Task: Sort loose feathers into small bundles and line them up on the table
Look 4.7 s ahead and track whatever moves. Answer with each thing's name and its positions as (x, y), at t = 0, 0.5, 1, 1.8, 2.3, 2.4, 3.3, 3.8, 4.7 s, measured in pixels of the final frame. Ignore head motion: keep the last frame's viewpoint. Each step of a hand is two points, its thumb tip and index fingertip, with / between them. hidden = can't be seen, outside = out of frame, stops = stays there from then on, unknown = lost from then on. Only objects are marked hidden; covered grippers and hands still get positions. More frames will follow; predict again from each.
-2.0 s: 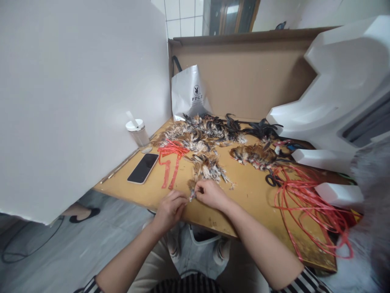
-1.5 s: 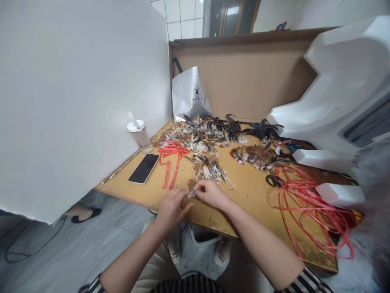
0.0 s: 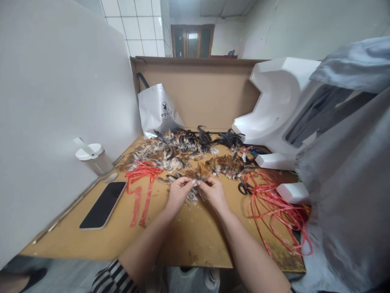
golden-brown feather bundle: (199, 173) (195, 175) (197, 175) (194, 177) (195, 176) (193, 177) (195, 174) (194, 172) (225, 164)
left hand: (197, 182)/(195, 182) (191, 184)/(192, 185) (194, 186)/(193, 185) (192, 185)/(191, 184) (189, 184)/(190, 184) (188, 183)/(189, 183) (195, 188)/(193, 180) (194, 187)/(192, 187) (191, 186)/(193, 185)
right hand: (198, 181)/(200, 185) (196, 185)/(195, 184) (196, 183)/(198, 185) (193, 185)/(194, 187) (192, 186)/(194, 189) (193, 187)/(195, 192) (196, 185)/(196, 185) (195, 183)/(197, 186) (225, 174)/(225, 177)

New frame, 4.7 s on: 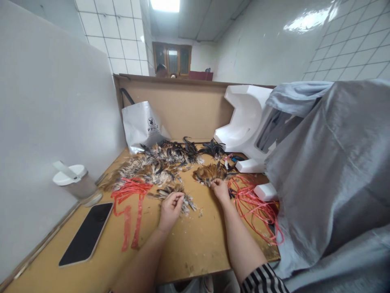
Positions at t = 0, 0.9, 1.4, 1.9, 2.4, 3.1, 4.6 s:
right hand: (212, 183)/(212, 185) (211, 182)/(212, 183) (213, 178)/(215, 183) (212, 177)/(213, 179) (210, 167)/(211, 165) (216, 160)/(214, 158) (197, 176)/(198, 172)

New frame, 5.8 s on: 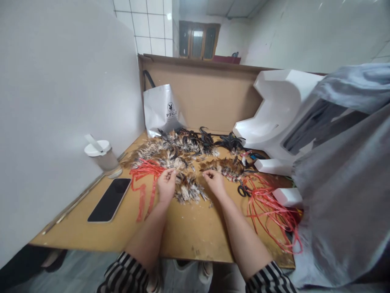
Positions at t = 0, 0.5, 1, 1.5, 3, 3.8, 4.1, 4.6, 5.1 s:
grey-brown feather bundle: hidden hidden (185, 178) (194, 179) stops
left hand: (176, 172)/(175, 170) (178, 174)/(177, 172) (183, 176)/(183, 174) (193, 182)/(193, 182) (194, 183)/(193, 183) (196, 185)/(195, 185) stops
right hand: (206, 175)/(204, 176) (208, 192)/(209, 195) (210, 198)/(209, 200) (202, 185)/(203, 186) (196, 185)/(196, 184) stops

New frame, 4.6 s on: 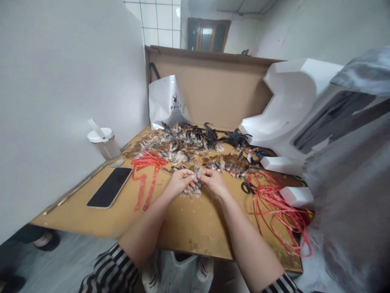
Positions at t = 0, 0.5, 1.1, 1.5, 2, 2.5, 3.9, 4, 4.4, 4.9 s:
grey-brown feather bundle: (197, 171) (197, 170) (195, 169) (195, 168) (195, 168) (195, 168) (191, 166) (190, 165) (186, 164) (190, 165)
left hand: (197, 177)/(196, 177) (198, 178)/(195, 175) (196, 176)/(193, 174) (195, 176)/(193, 173) (195, 175)/(193, 172) (195, 176)/(193, 174) (191, 171)/(191, 172) (189, 169)/(189, 169) (185, 167)/(185, 166) (189, 170)/(190, 169)
right hand: (197, 175)/(200, 179) (197, 176)/(200, 179) (196, 174)/(196, 177) (195, 175)/(197, 175) (196, 174)/(197, 175) (196, 175)/(197, 175) (208, 170)/(207, 170) (209, 173)/(209, 175) (209, 177)/(206, 175) (210, 170)/(210, 172)

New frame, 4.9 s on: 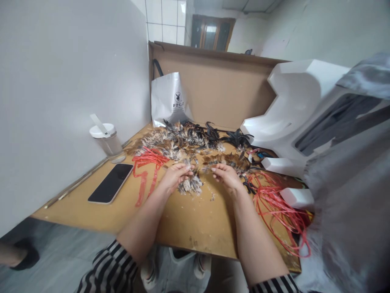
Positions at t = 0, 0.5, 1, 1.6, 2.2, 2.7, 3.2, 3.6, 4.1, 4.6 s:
grey-brown feather bundle: (191, 164) (197, 172) (196, 166) (196, 168) (195, 168) (195, 168) (196, 168) (195, 168) (196, 169) (193, 167)
left hand: (190, 168)/(191, 168) (198, 179)/(197, 179) (196, 172)/(195, 173) (198, 173)/(198, 174) (197, 175)/(196, 175) (195, 173)/(195, 174) (198, 176)/(199, 176) (198, 176)/(198, 176) (199, 177)/(199, 178) (194, 173)/(196, 172)
right hand: (211, 169)/(212, 171) (209, 174)/(210, 174) (198, 170)/(199, 172) (201, 170)/(204, 176) (198, 171)/(199, 172) (203, 169)/(204, 172) (199, 171)/(200, 173) (199, 172)/(200, 174) (198, 172)/(200, 175) (196, 176)/(195, 171)

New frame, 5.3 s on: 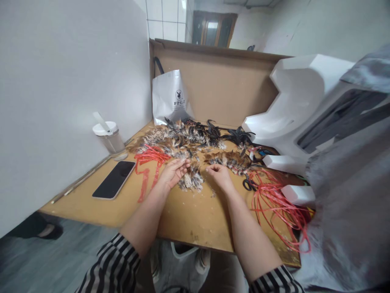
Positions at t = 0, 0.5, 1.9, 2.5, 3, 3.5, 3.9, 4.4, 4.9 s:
small feather scrap: hidden hidden (199, 174) (219, 171) hidden hidden hidden hidden hidden
right hand: (207, 169)/(207, 171) (197, 174)/(200, 179) (199, 175)/(198, 176) (221, 183)/(220, 184) unknown

